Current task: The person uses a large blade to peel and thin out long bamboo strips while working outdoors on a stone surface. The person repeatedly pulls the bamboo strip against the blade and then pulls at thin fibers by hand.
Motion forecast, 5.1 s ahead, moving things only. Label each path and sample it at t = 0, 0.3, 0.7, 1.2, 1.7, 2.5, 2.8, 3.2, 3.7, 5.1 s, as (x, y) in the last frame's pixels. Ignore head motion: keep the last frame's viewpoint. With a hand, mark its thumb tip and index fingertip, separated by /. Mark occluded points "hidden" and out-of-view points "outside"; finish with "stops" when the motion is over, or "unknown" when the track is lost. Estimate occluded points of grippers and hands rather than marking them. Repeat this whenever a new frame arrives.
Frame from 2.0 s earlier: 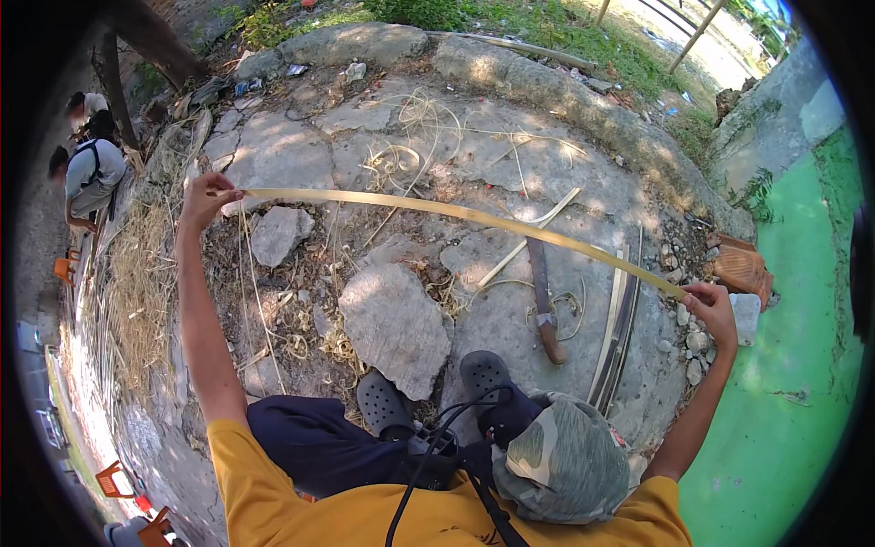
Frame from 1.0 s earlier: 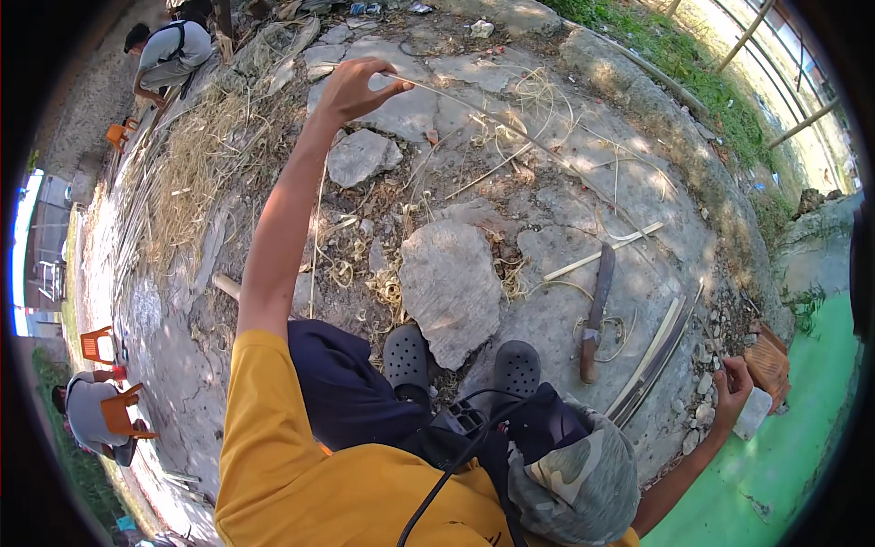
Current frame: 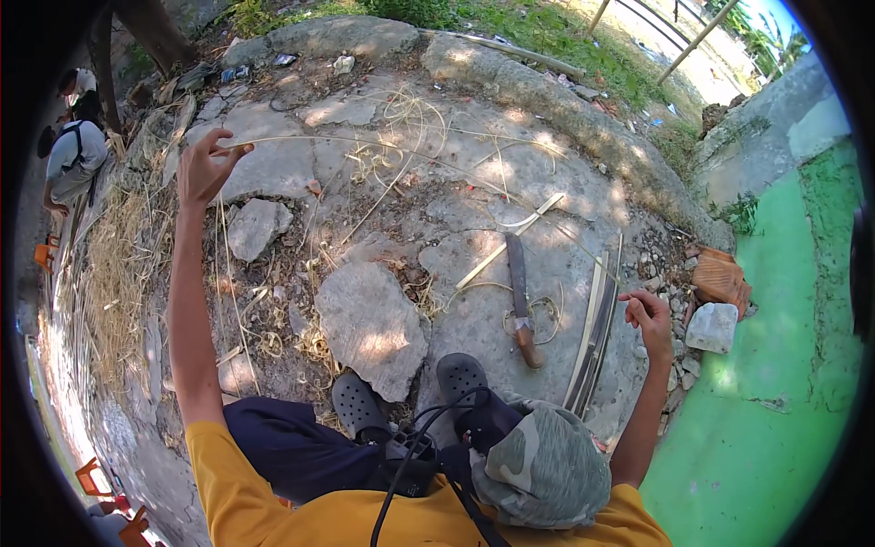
long flat pale bamboo strip: (440, 163) (446, 162) (442, 229) (409, 255) (419, 233) (424, 179) (428, 167) (427, 203) (369, 131) (410, 337)
machete with wooden handle: (520, 295) (520, 295) (520, 295) (520, 295) (520, 295) (520, 295) (520, 295) (520, 295) (520, 295) (537, 298)
left hand: (248, 144)/(229, 131) (257, 147)/(236, 138) (262, 176)/(243, 158) (275, 200)/(267, 170) (265, 205)/(256, 194) (272, 166)/(246, 169) (276, 159)/(247, 165) (267, 146)/(233, 113) (374, 100)/(393, 104) (398, 365)/(399, 364)
right hand: (630, 295)/(621, 297) (630, 293)/(621, 295) (634, 315)/(630, 318) (619, 318)/(615, 320) (625, 311)/(618, 319) (625, 303)/(617, 310) (626, 302)/(617, 308) (629, 322)/(621, 338) (522, 321)/(510, 334) (524, 339)/(528, 343)

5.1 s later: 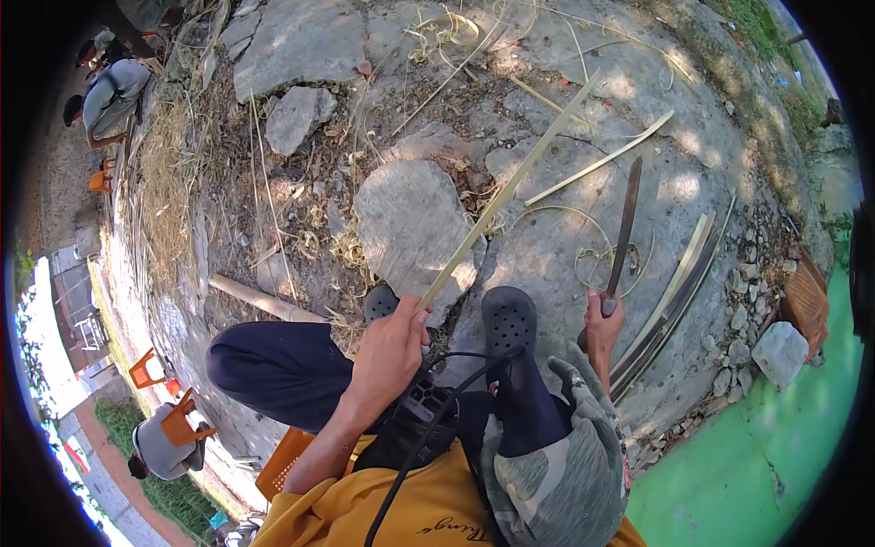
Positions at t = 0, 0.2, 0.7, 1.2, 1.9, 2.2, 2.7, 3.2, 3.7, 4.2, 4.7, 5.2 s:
long flat pale bamboo strip: (444, 276) (460, 286) (487, 284) (483, 277) (476, 282) (473, 276) (473, 277) (466, 274) stops
machete with wooden handle: (622, 246) (576, 252) (459, 240) (454, 234) (457, 230) (450, 224) (462, 220) (442, 231) (450, 219) (444, 220) (445, 216) (437, 218)
left hand: (421, 312)/(425, 309) (450, 302)/(453, 300) (481, 292)/(479, 309) (477, 286)/(466, 298) (475, 286)/(466, 307) (470, 282)/(461, 303) (468, 286)/(460, 308) (464, 280)/(455, 303) (466, 283)/(456, 302) (462, 279)/(455, 298) stops
right hand: (593, 289)/(596, 295) (571, 309)/(578, 305) (510, 300)/(515, 279) (497, 283)/(502, 275) (499, 285)/(504, 277) (492, 280)/(499, 272) (497, 282)/(503, 274) (488, 289)/(493, 279) (493, 278)/(498, 271) (489, 273)/(495, 268) (488, 277)/(493, 274) (487, 270)/(493, 265)

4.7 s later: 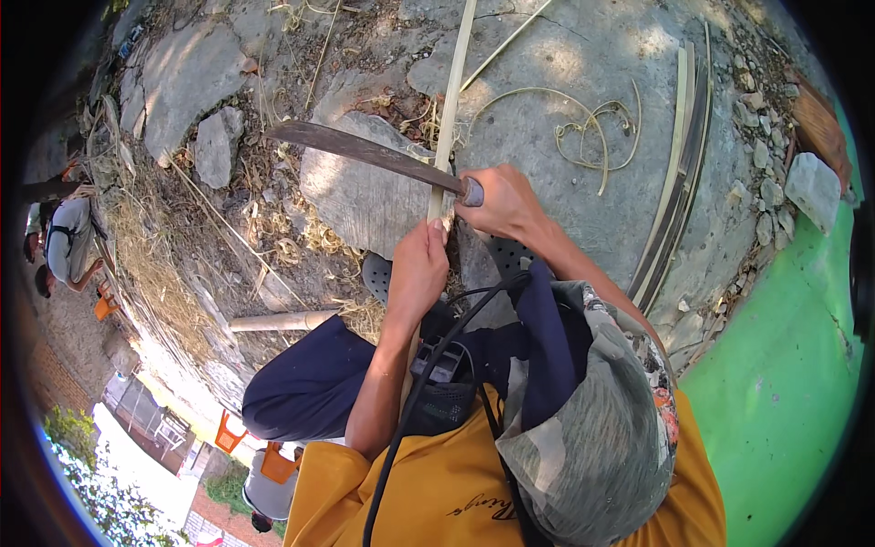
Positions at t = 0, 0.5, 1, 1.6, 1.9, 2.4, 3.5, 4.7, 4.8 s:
long flat pale bamboo strip: (436, 205) (432, 206) (432, 214) (421, 219) (428, 223) (433, 225) (424, 225) (430, 236) (435, 239)
machete with wooden handle: (387, 159) (381, 165) (381, 179) (373, 183) (382, 170) (394, 138) (380, 143) (389, 179) (396, 149)
left hand: (437, 218)/(439, 240) (432, 216)/(434, 235) (434, 223)/(437, 243) (428, 227)/(430, 246) (429, 231)/(431, 253) (431, 240)/(433, 262) (430, 234)/(429, 250) (429, 248)/(432, 268) (435, 252)/(437, 272)
right hand: (464, 200)/(469, 194) (460, 193)/(465, 184) (460, 205)/(466, 197) (457, 207)/(462, 200) (458, 204)/(466, 194) (465, 187)/(467, 177) (450, 186)/(457, 178) (468, 206)/(471, 196) (474, 189)/(478, 181)

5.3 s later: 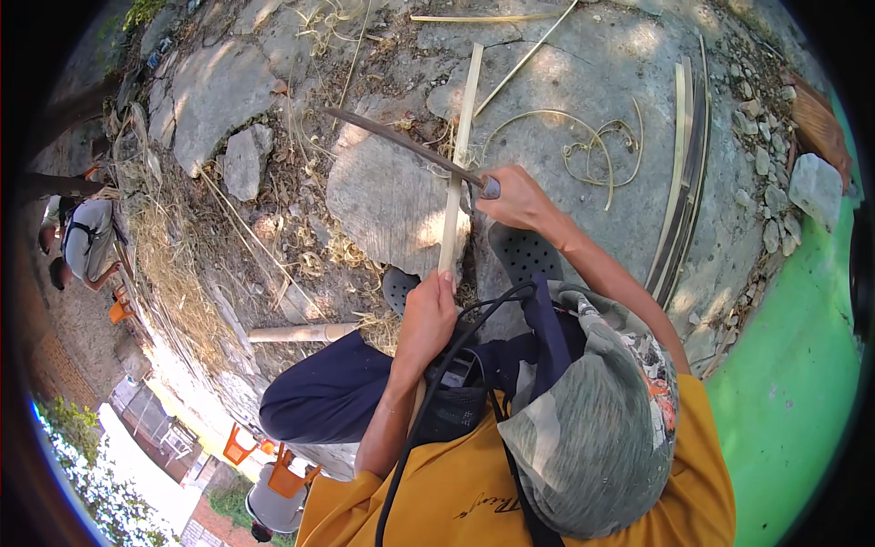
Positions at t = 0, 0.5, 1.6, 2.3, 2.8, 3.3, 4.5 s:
long flat pale bamboo strip: (447, 253) (453, 258) (457, 230) (464, 239) (463, 230) (473, 210) (471, 194)
machete with wooden handle: (421, 150) (419, 167) (484, 147) (458, 159) (441, 171) (435, 203) (426, 184)
left hand: (448, 267)/(449, 285) (451, 270)/(451, 289) (452, 224)/(466, 224) (463, 235)/(460, 224) (456, 263)/(459, 264) (468, 227)/(476, 236) (471, 219)/(474, 237)
right hand: (484, 198)/(485, 189) (489, 205)/(491, 195) (519, 218)/(524, 216) (499, 215)/(503, 216) (506, 224)/(508, 215) (501, 248)/(502, 232) (495, 228)/(498, 216)

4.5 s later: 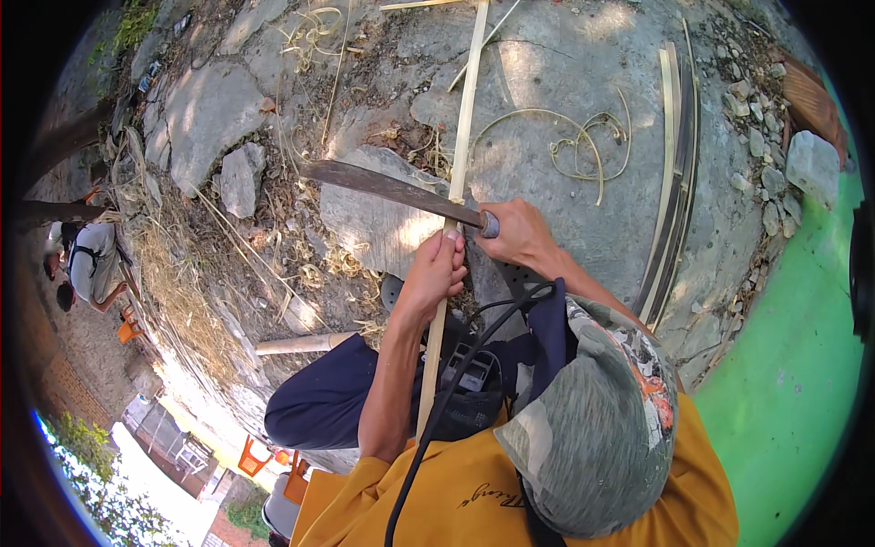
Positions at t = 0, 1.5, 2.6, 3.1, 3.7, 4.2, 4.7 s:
long flat pale bamboo strip: (454, 202) (448, 209) (439, 207) (440, 219) (440, 227) (438, 241) (436, 247)
machete with wooden handle: (410, 196) (407, 214) (400, 206) (400, 198) (414, 164) (420, 134) (426, 109)
left hand: (455, 227)/(460, 245) (447, 232)/(451, 248) (443, 229)/(448, 246) (446, 236)/(449, 257) (443, 245)/(448, 265) (439, 268)/(443, 288) (438, 277)/(443, 299)
right hand: (481, 234)/(485, 221) (477, 242)/(479, 231) (468, 239)/(469, 229) (469, 225)/(472, 215) (470, 215)/(476, 208) (474, 178)/(483, 172) (474, 152)/(480, 147)

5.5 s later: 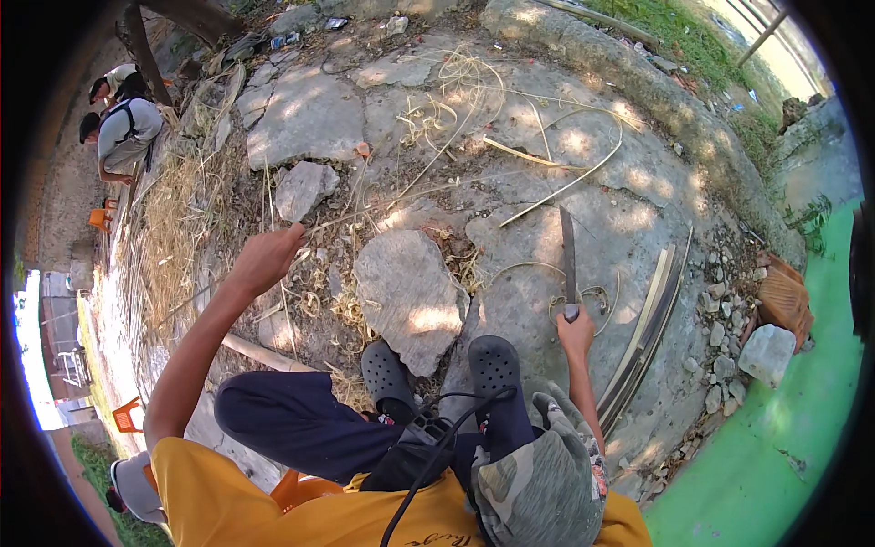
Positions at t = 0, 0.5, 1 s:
long flat pale bamboo strip: (314, 228) (342, 236) (334, 244)
left hand: (301, 237)/(292, 235) (326, 237)/(324, 232) (325, 249)/(333, 234)
right hand: (563, 310)/(573, 308) (580, 273)/(589, 255) (509, 271)/(515, 257)

